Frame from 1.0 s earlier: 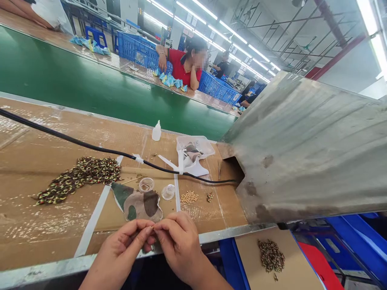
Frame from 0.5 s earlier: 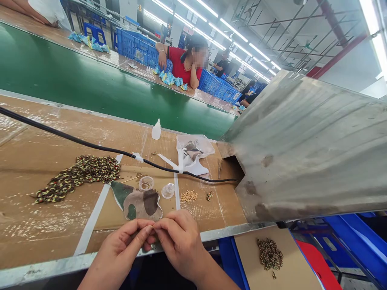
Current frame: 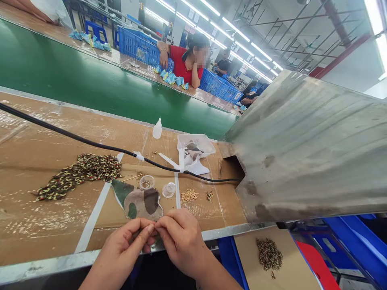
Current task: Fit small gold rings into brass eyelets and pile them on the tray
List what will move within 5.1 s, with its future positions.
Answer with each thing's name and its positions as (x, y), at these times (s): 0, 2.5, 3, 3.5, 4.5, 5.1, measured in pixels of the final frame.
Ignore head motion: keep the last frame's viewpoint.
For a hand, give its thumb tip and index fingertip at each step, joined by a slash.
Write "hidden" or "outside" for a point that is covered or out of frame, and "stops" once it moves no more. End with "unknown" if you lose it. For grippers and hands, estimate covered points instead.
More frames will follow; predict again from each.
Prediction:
small gold ring: (155, 226) hidden (175, 201) (175, 191) (168, 186) (171, 189)
left hand: (156, 226)/(155, 239) (47, 205)/(55, 202) unknown

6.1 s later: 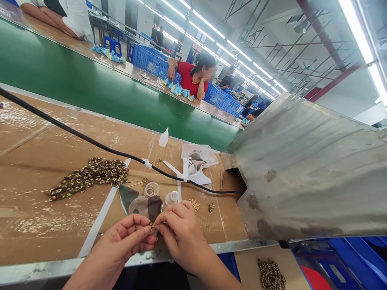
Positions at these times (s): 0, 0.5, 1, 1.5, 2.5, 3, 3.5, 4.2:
brass eyelet: (151, 226) (150, 225) (149, 223) (152, 229) (211, 205) hidden hidden hidden
small gold ring: hidden hidden hidden hidden hidden hidden (190, 210) (160, 234)
right hand: (160, 225)/(157, 228) (160, 228)/(155, 226) (160, 240)/(149, 228) (156, 236)/(155, 230) (213, 210)/(212, 210) (196, 210)/(195, 210) (194, 213)/(193, 214) (166, 239)/(162, 236)

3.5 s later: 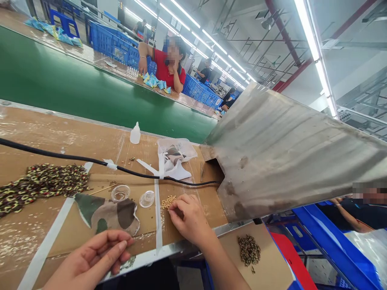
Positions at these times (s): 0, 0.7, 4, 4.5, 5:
small gold ring: (168, 209) (130, 243) (145, 199) (154, 195) (155, 207)
left hand: (128, 243)/(129, 239) (132, 246)/(132, 250) (32, 234)/(57, 225) unknown
right hand: (173, 211)/(172, 212) (138, 247)/(132, 245) (156, 200)/(154, 207) (158, 195)/(156, 197) (155, 207)/(156, 207)

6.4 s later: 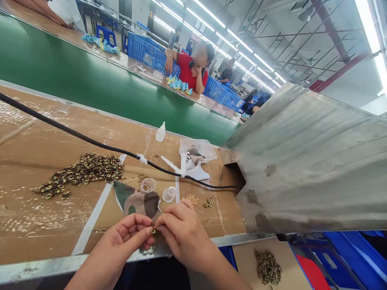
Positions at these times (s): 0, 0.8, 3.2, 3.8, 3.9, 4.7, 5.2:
small gold ring: hidden hidden (174, 215) (154, 227) (154, 227) (155, 232) (155, 230)
right hand: (161, 227)/(159, 229) (163, 231)/(154, 223) (178, 218)/(177, 220) (161, 231)/(157, 228) (162, 232)/(157, 228) (162, 236)/(158, 234) (162, 234)/(158, 232)

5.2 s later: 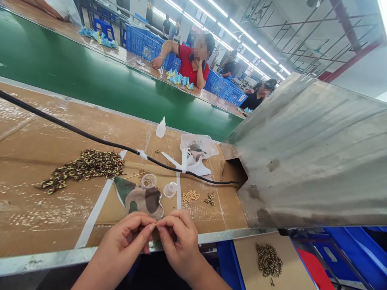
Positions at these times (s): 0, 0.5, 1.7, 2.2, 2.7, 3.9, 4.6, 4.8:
small gold ring: (156, 225) (157, 226) (173, 201) (176, 188) (173, 186) (151, 220) (147, 217) (147, 218)
left hand: (158, 227)/(157, 232) (157, 227)/(157, 232) (151, 223)/(150, 219) (149, 226)/(145, 219) (150, 225)/(145, 224) (151, 221)/(146, 220) (149, 221)/(144, 219) (148, 221)/(143, 219)
right hand: (163, 228)/(159, 227) (164, 229)/(160, 228) (178, 202)/(176, 203) (179, 188)/(180, 189) (177, 188)/(179, 190) (157, 219)/(154, 221) (160, 231)/(146, 220) (160, 231)/(148, 220)

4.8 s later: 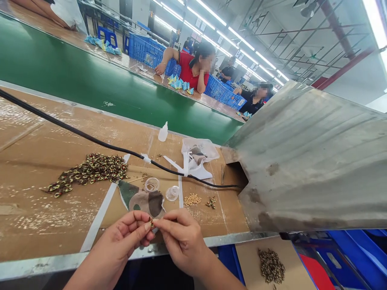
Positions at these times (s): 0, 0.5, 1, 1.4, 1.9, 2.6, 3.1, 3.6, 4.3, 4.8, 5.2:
small gold ring: (152, 221) (153, 227) (154, 230) (154, 231) (155, 229) hidden hidden hidden hidden hidden hidden
brass eyelet: (151, 222) (152, 228) (154, 230) (153, 232) (154, 229) (158, 215) (158, 213) (156, 215) (155, 214) (151, 216) (152, 211)
left hand: (153, 224)/(147, 222) (157, 228)/(149, 224) (159, 229)/(151, 228) (157, 232)/(150, 231) (155, 233)/(150, 231) (156, 219)/(155, 219) (154, 218)/(156, 216) (148, 222)/(152, 217) (154, 219)/(152, 217) (145, 224)/(144, 218) (148, 217)/(149, 214)
right hand: (164, 233)/(153, 223) (158, 234)/(156, 229) (161, 236)/(159, 231) (161, 236)/(159, 233) (166, 232)/(168, 224) (163, 217)/(158, 217) (163, 215)/(156, 213) (166, 216)/(160, 216) (166, 216)/(155, 214) (165, 217)/(160, 216) (165, 218)/(159, 216)

